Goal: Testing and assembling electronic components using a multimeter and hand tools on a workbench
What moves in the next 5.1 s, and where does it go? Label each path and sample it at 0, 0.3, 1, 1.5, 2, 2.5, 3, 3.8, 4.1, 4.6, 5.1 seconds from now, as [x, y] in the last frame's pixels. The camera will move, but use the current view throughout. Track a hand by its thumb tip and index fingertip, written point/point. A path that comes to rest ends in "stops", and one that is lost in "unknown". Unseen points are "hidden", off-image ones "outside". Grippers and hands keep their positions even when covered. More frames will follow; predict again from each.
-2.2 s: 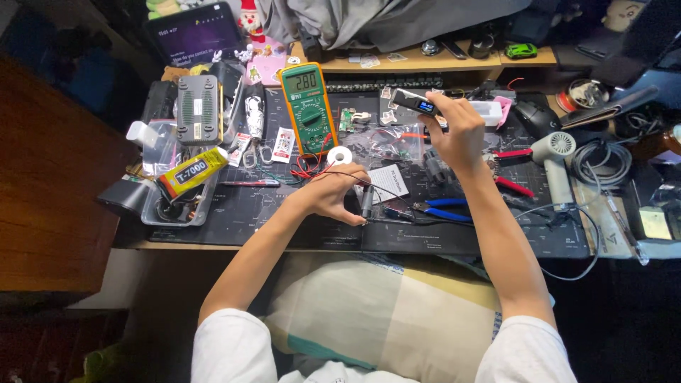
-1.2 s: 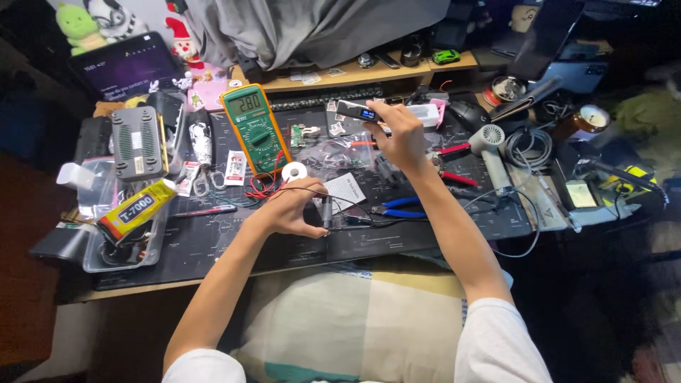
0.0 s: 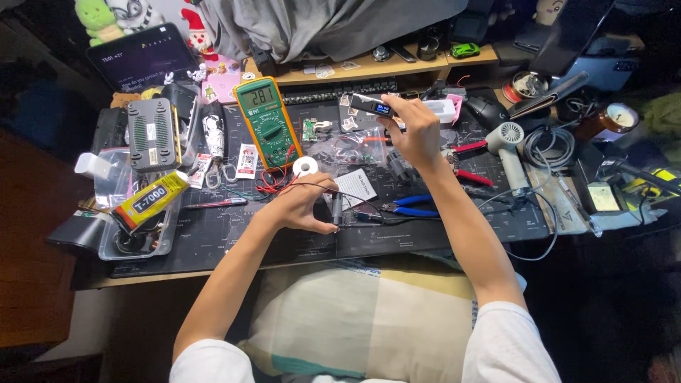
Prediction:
small silver-black device with blue display: [372, 105] [372, 105] [373, 105] [375, 105] [397, 86] [412, 90] [421, 73] [475, 57] [447, 92] [446, 98] [443, 104]
right hand: [375, 116]/[381, 97] [374, 117]/[381, 97] [375, 116]/[381, 97] [376, 116]/[382, 96] [400, 97]/[412, 80] [411, 100]/[421, 84] [423, 90]/[435, 72] [474, 71]/[492, 59] [451, 105]/[455, 86] [448, 110]/[453, 94] [445, 116]/[447, 99]

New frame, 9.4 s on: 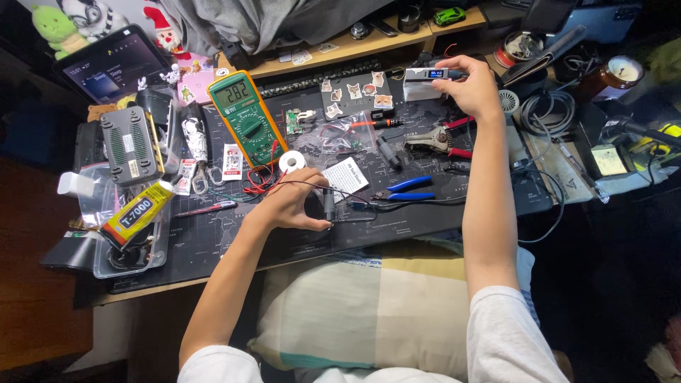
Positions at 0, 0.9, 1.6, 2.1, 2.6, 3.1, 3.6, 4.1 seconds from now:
small silver-black device with blue display: [430, 74] [428, 73] [446, 89] [437, 102] stops
right hand: [432, 84]/[435, 69] [431, 82]/[435, 66] [450, 95]/[452, 85] [446, 104]/[451, 85] [427, 165]/[429, 148] [390, 171]/[386, 155] [386, 165]/[383, 151] [391, 161]/[390, 151]

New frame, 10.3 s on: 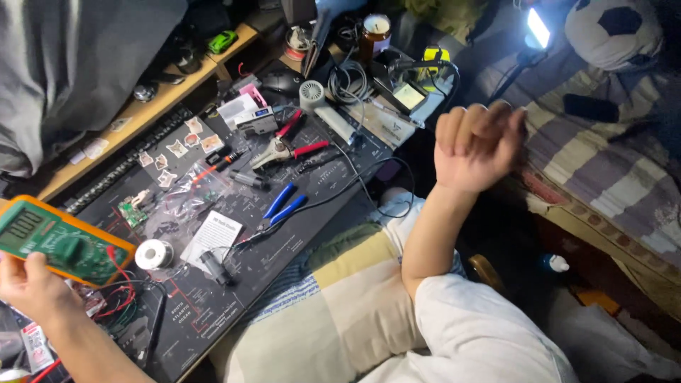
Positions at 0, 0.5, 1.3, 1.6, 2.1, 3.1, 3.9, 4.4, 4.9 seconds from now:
green and orange multimeter: [58, 243] [42, 244] [33, 232] stops
left hand: [40, 254]/[30, 239] outside/[20, 265] [8, 269]/outside [27, 263]/[37, 222] [87, 231]/[83, 214] [85, 230]/[100, 224] [99, 225]/[104, 224] [94, 227]/[100, 228] [124, 210]/[125, 211]
right hand: [521, 115]/[480, 140] [381, 130]/[376, 135] [358, 115]/[355, 114] [383, 91]/[378, 95] [369, 106]/[369, 109] [358, 163]/[363, 152] [347, 265]/[332, 275] [297, 87]/[299, 102] outside

